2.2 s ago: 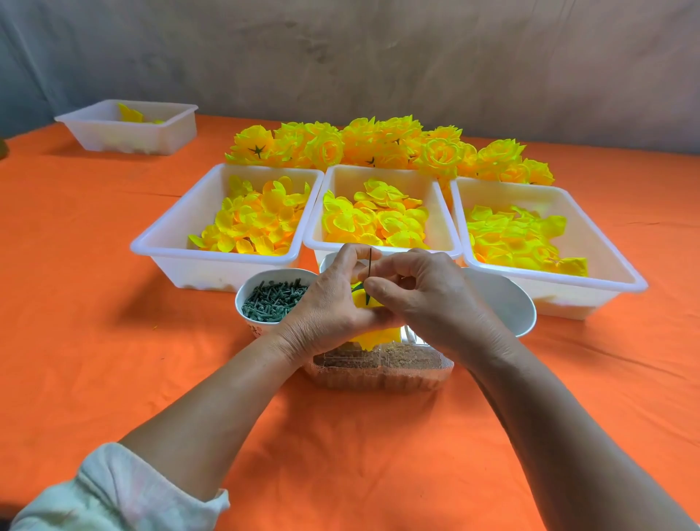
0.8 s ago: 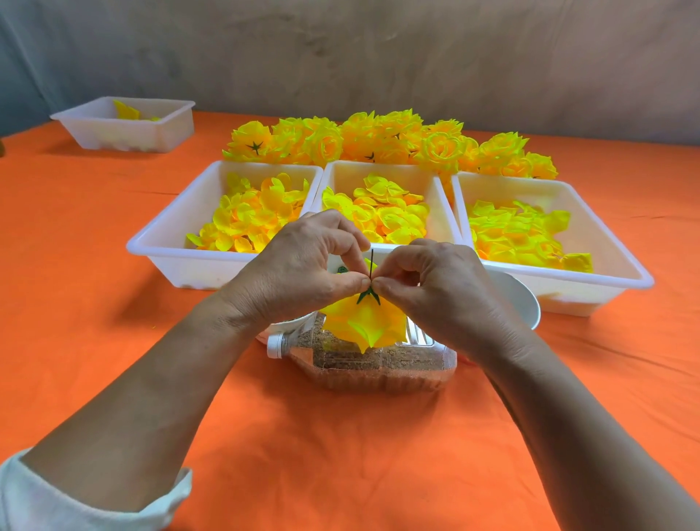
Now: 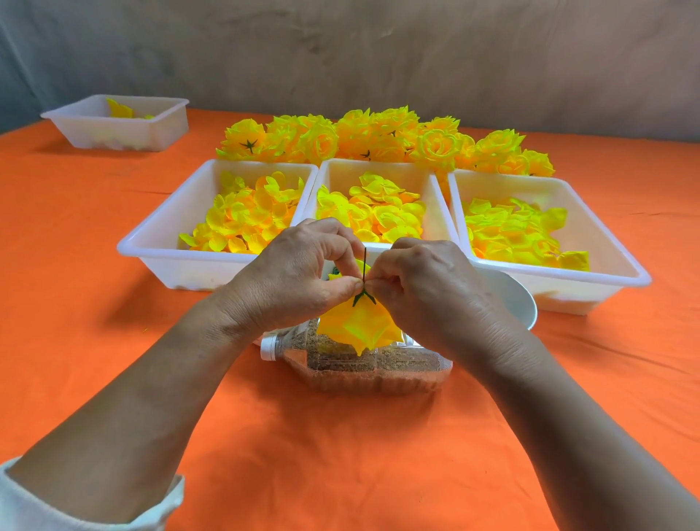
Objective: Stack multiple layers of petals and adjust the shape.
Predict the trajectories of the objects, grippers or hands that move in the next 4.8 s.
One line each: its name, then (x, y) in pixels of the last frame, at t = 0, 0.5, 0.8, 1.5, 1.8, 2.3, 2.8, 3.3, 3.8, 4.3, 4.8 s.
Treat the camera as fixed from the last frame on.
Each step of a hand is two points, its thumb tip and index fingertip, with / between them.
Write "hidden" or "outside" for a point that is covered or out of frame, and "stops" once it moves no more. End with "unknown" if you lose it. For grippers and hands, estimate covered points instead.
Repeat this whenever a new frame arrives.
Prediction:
left hand: (361, 284)/(359, 283) (360, 283)/(360, 278) (346, 271)/(355, 268) (355, 280)/(355, 280) (351, 278)/(351, 279) (349, 282)/(344, 285) (338, 295)/(342, 290) (345, 283)/(350, 260) (381, 281)/(375, 264) (375, 281)/(371, 266) (326, 216)/(331, 232)
right hand: (366, 271)/(364, 286) (376, 269)/(366, 281) (378, 268)/(367, 284) (371, 272)/(380, 290) (373, 274)/(375, 292) (378, 280)/(377, 298) (382, 295)/(376, 302) (378, 275)/(366, 273) (355, 288)/(369, 298) (357, 290)/(368, 300) (353, 288)/(357, 297)

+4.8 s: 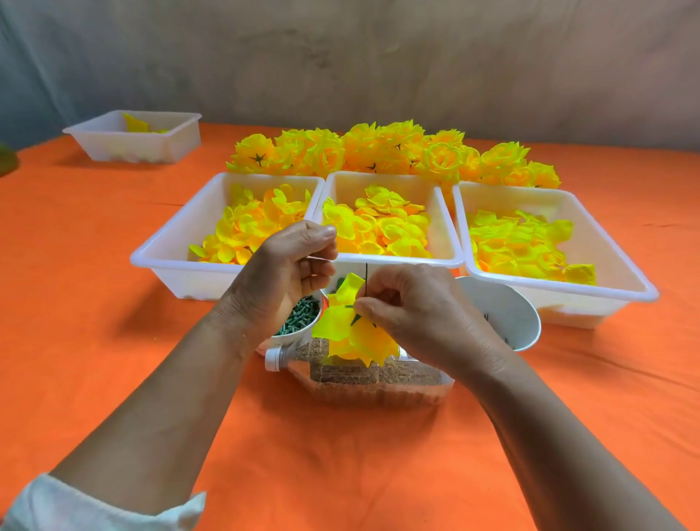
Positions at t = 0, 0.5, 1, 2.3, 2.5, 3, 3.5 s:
yellow fabric rose with green calyx: (354, 324) (350, 173) (386, 218) (410, 214) (411, 217) (401, 225) (392, 217)
left hand: (329, 232)/(333, 247) (316, 208)/(339, 241) (352, 187)/(373, 196) (358, 193)/(358, 209) (360, 196)/(370, 215) (371, 210)/(361, 221) (388, 232)/(385, 209)
right hand: (356, 301)/(359, 310) (377, 142)/(381, 152) (382, 242)/(371, 217) (403, 240)/(400, 226) (396, 244)/(398, 232) (397, 251)/(394, 247) (388, 242)/(390, 251)

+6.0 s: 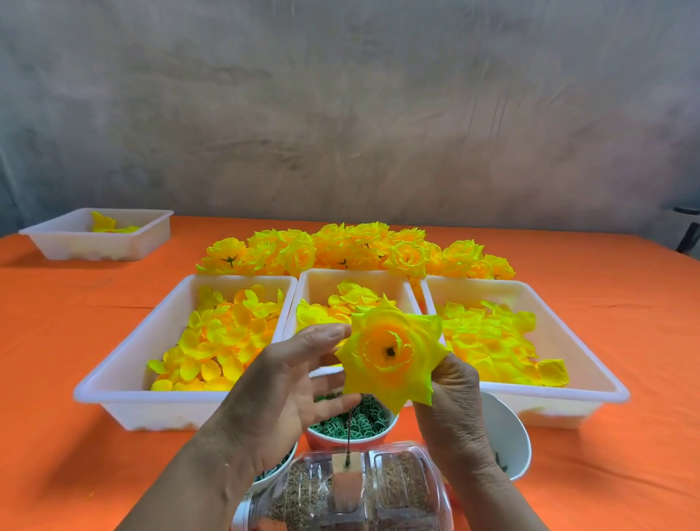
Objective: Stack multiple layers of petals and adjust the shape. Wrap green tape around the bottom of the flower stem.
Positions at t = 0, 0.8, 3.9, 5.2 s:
yellow fabric rose with green calyx: (390, 354) (376, 364) (445, 251) (456, 261)
left hand: (345, 343)/(360, 334) (341, 337)/(365, 325) (343, 365)/(340, 356) (285, 380)/(287, 384)

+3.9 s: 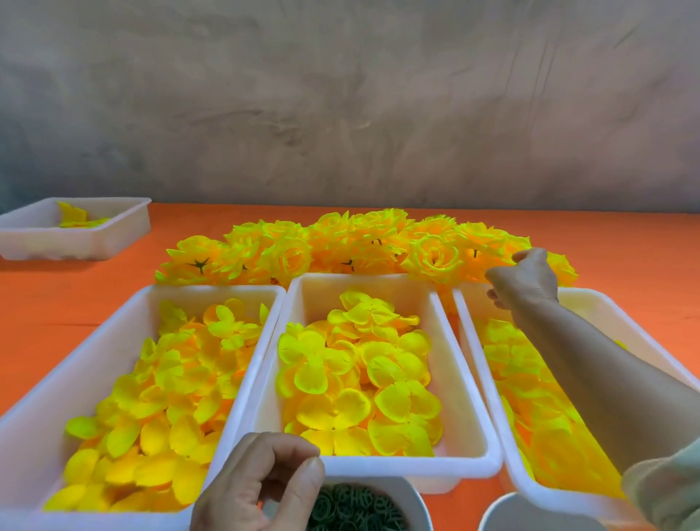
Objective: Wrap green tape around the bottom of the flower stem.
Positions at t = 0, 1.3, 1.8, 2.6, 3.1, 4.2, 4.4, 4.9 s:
yellow fabric rose with green calyx: (489, 251) (520, 277) stops
left hand: (337, 462)/(330, 461) (233, 506)/(234, 520) (207, 527)/outside outside outside/(217, 528) outside/(227, 529) outside outside
right hand: (494, 276)/(512, 258) (366, 496)/(357, 442) (378, 502)/(357, 452) (388, 506)/(356, 440) (384, 508)/(355, 443) (378, 509)/(359, 450) (379, 509)/(360, 452) (373, 506)/(358, 451)

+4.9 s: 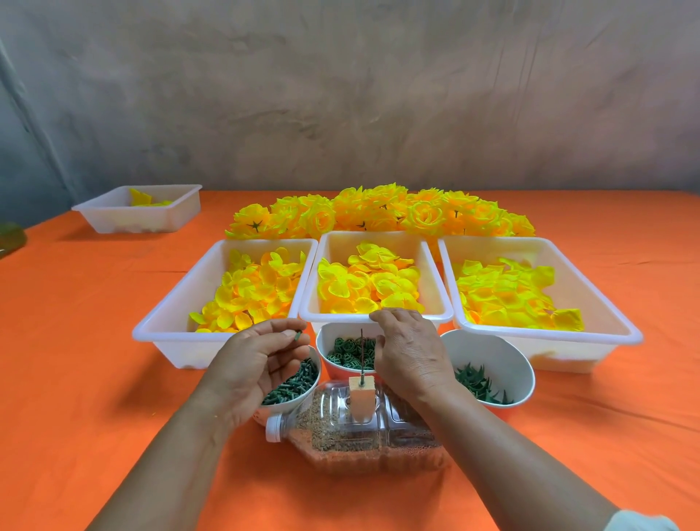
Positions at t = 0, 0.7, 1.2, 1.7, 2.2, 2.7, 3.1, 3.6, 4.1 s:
small green plastic stem pin: (299, 334) (359, 304) (359, 309) (358, 310) (359, 310) (363, 319) (362, 352) (362, 373) (363, 373)
left hand: (295, 335)/(305, 325) (360, 315)/(372, 305) (361, 315)/(375, 312) (358, 317)/(374, 316) (359, 316)/(374, 315) (363, 324)/(375, 319) (365, 356)/(374, 349) (358, 370)/(371, 344) (320, 328)/(330, 326)

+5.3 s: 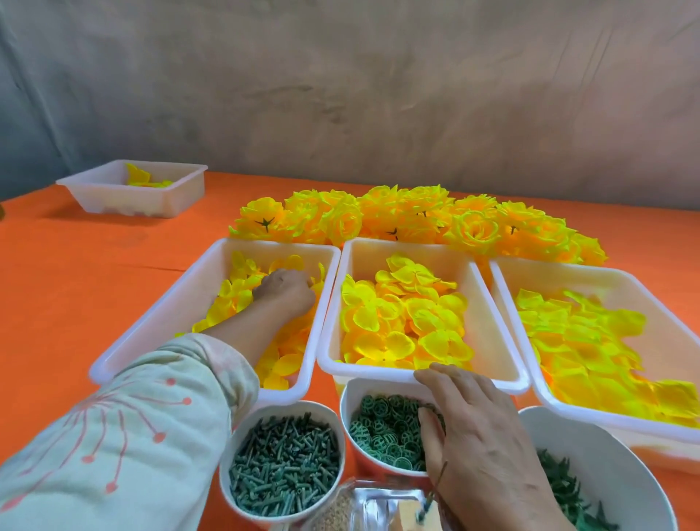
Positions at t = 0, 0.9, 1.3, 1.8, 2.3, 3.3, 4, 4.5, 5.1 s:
small yellow fabric petal layer: hidden (290, 278) (329, 318) (389, 348) (411, 376) (446, 397) (446, 386) (460, 404) (460, 473)
left hand: (312, 289)/(311, 280) (280, 292)/(267, 269) (324, 326)/(321, 317) (378, 350)/(369, 332) (406, 370)/(394, 349) (426, 382)/(441, 370) (434, 380)/(448, 359) (468, 399)/(483, 374) (470, 498)/(477, 440)
right hand: (427, 430)/(422, 385) (428, 413)/(417, 380) (429, 403)/(416, 372) (443, 393)/(416, 355) (436, 362)/(429, 368) (436, 397)/(435, 358) (447, 385)/(444, 356) (462, 399)/(445, 341) (450, 452)/(444, 393)

